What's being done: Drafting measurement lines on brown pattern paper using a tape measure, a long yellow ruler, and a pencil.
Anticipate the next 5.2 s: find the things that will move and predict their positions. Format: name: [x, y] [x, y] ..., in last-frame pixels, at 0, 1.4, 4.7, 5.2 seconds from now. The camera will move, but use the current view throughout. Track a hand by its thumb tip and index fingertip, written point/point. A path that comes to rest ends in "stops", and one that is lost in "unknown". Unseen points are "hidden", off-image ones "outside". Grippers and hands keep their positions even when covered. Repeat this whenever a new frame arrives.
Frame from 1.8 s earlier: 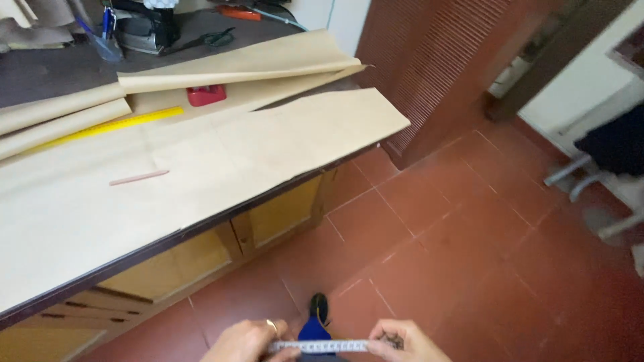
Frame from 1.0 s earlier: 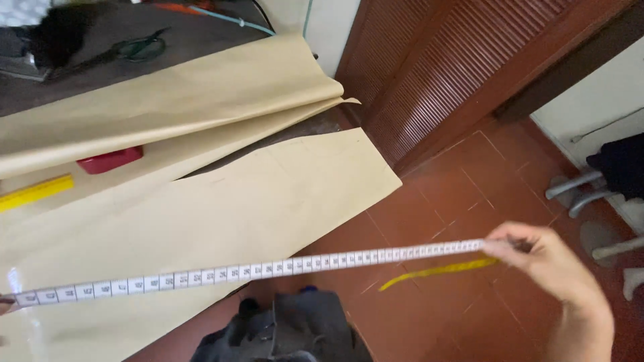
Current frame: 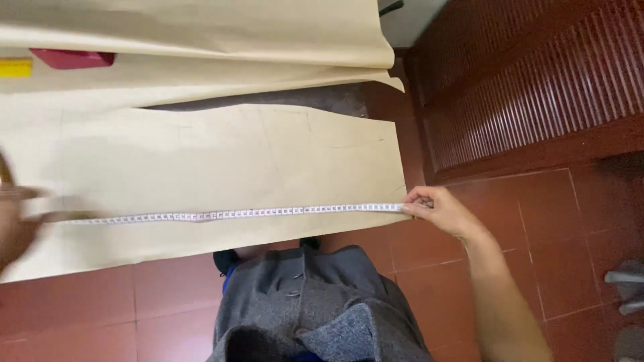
white and yellow tape measure: [231, 214] [251, 236] [51, 248] [197, 228]
long yellow ruler: [15, 67] [15, 67] hidden [171, 188]
left hand: [86, 212]/[82, 193] [237, 244]/[231, 244] unknown
right hand: [402, 208]/[401, 208] [433, 210]/[442, 223] [217, 247]/[207, 253] [319, 267]/[318, 279]

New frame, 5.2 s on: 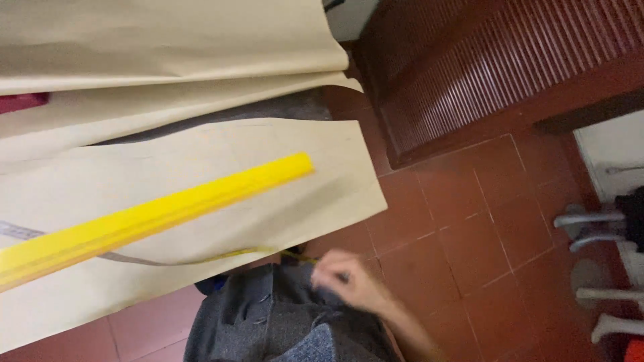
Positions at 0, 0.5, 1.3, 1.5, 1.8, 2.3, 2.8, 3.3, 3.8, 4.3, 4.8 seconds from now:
white and yellow tape measure: [186, 262] [274, 275] [318, 242] [333, 234] [334, 235] [336, 233] [337, 239] [343, 237] [338, 238] [334, 237] [235, 272]
long yellow ruler: [141, 221] [227, 213] [270, 196] [264, 200] [266, 198] [255, 201] [254, 206] [245, 212] [242, 211] [235, 212] [210, 218]
left hand: outside/[5, 281] [130, 227]/[148, 211] [156, 239]/[153, 226] [134, 252]/[136, 237] [137, 249]/[140, 235] [140, 243]/[144, 234] [138, 249]/[138, 231] [137, 251]/[133, 236] [140, 249]/[137, 238] [141, 254]/[143, 237] [138, 253]/[149, 247]
right hand: [316, 276]/[316, 287] [338, 226]/[337, 195] [336, 217]/[337, 188] [334, 216]/[335, 187] [334, 213]/[335, 185] [334, 216]/[335, 187] [338, 218]/[334, 189] [338, 217]/[336, 187] [336, 218]/[337, 186] [329, 217]/[332, 190] [226, 256]/[226, 233]

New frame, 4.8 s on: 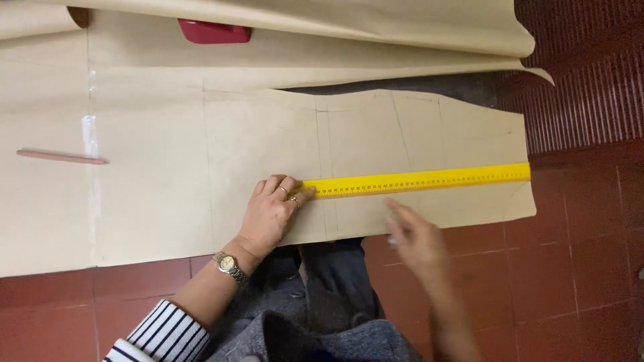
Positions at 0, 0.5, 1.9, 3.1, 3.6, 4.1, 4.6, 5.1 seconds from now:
white and yellow tape measure: [392, 239] hidden hidden hidden hidden [339, 304] [341, 307] [336, 305]
right hand: [388, 221]/[386, 199] [336, 225]/[326, 197] [335, 224]/[332, 198] unknown

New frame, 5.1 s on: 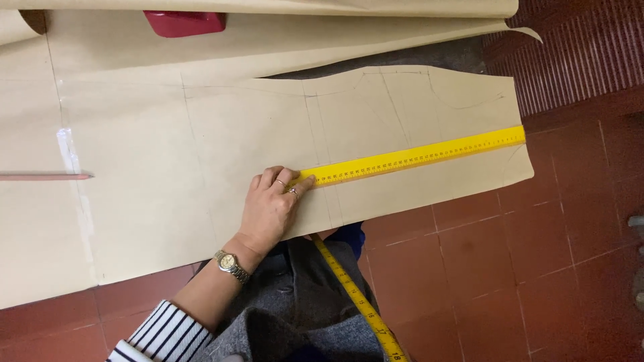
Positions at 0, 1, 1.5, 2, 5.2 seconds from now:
white and yellow tape measure: [355, 295] [361, 299] [369, 304] [336, 277] [214, 241]
left hand: [301, 191]/[311, 185] [300, 188]/[310, 183] [299, 197]/[313, 180] [327, 275]/[316, 291] [92, 280]/[72, 258]

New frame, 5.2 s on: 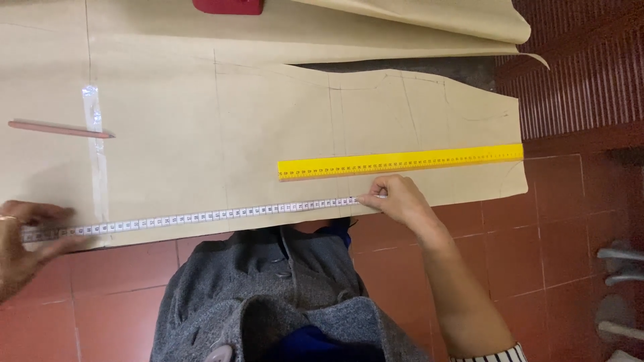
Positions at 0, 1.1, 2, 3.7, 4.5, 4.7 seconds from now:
white and yellow tape measure: [216, 215] [217, 214] [216, 215] [201, 218] [197, 219] [216, 217]
left hand: [85, 240]/[67, 217] [73, 226]/[52, 242] [71, 230]/[49, 242] unknown

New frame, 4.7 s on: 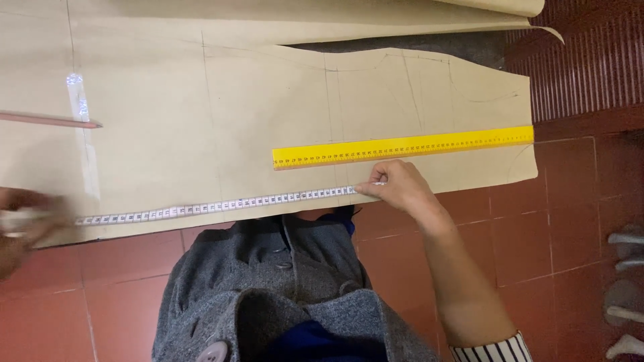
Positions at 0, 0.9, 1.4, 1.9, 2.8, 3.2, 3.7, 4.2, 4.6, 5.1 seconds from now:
white and yellow tape measure: [211, 207] [230, 205] [235, 206] [233, 209] [230, 211] [230, 211] [230, 211] [234, 209] [243, 207] [216, 212]
left hand: [83, 225]/[66, 205] [108, 219]/[106, 218] [116, 225]/[96, 239] [108, 232]/[87, 241] [103, 234]/[76, 244] [102, 235]/[78, 245] [104, 234]/[81, 245] [109, 231]/[86, 245] [119, 231]/[102, 240] [59, 236]/[46, 246]

